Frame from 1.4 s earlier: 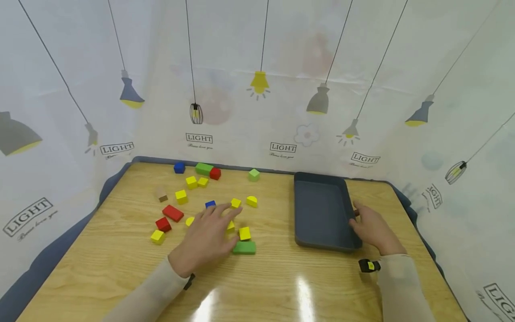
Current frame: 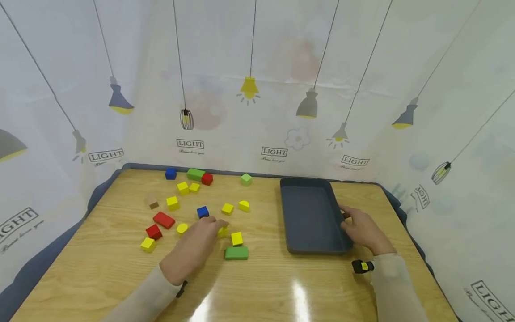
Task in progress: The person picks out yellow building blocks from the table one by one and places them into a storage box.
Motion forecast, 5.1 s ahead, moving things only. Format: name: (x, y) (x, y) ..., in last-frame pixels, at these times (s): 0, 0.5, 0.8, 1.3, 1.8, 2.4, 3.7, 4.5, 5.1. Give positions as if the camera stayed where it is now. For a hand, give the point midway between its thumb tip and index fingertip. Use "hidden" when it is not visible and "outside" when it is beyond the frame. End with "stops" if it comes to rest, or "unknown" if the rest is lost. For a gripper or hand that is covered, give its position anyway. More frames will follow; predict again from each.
yellow arch block: (222, 232) (235, 223) (256, 221) (295, 223) (317, 231) (316, 242) stops
left hand: (225, 226) (238, 222) (258, 218) (294, 219) (314, 227) (310, 229) (250, 203) stops

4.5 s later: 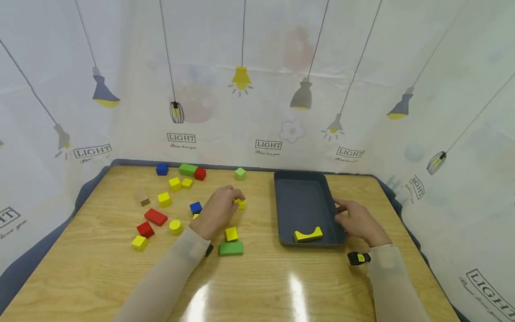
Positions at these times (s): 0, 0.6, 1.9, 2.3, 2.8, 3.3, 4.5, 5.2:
yellow half-round block: (240, 204) (242, 204) (294, 209) (303, 220) (294, 228) stops
left hand: (243, 201) (244, 200) (294, 209) (301, 216) (291, 213) (262, 214) (238, 230) (237, 230)

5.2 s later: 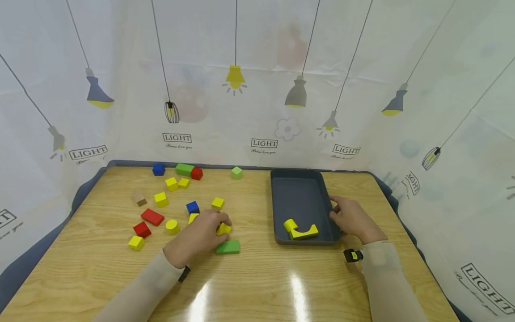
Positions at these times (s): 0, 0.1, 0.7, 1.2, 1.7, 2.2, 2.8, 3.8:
yellow square block: (224, 229) (224, 228) (226, 225) (235, 220) (256, 213) (277, 207) (286, 206) (283, 213)
left hand: (233, 228) (233, 228) (235, 223) (243, 218) (263, 211) (281, 207) (288, 206) (276, 198)

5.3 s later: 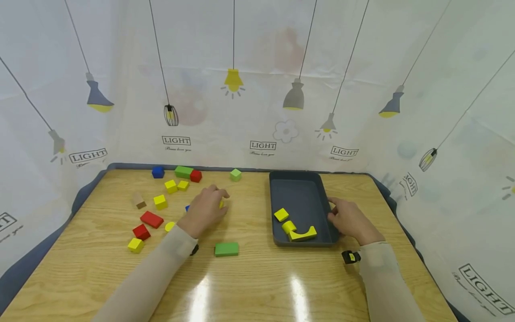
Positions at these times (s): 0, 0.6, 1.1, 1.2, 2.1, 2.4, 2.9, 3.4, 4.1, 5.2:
yellow square block: (221, 204) (220, 205) (220, 205) (220, 205) (230, 203) (239, 199) (253, 197) (270, 198) (296, 210) (309, 222)
left hand: (230, 201) (226, 205) (227, 205) (227, 205) (237, 201) (245, 199) (259, 197) (275, 199) (298, 210) (309, 218)

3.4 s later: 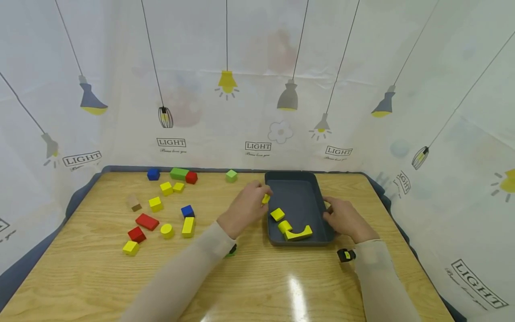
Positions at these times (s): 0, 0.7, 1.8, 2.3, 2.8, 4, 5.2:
yellow square block: (266, 199) (292, 210) (304, 221) stops
left hand: (270, 199) (294, 209) (304, 217) (287, 213) (266, 208) (211, 216) (203, 222)

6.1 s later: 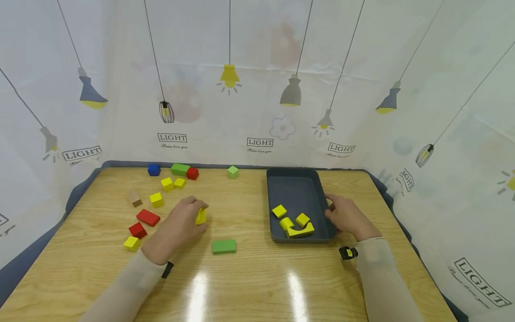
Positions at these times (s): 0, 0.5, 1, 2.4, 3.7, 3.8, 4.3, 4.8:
long yellow rectangular block: (200, 216) (212, 214) (239, 211) (282, 226) (278, 229) stops
left hand: (211, 214) (224, 212) (250, 209) (289, 222) (260, 213) (256, 212) (226, 210) (195, 213)

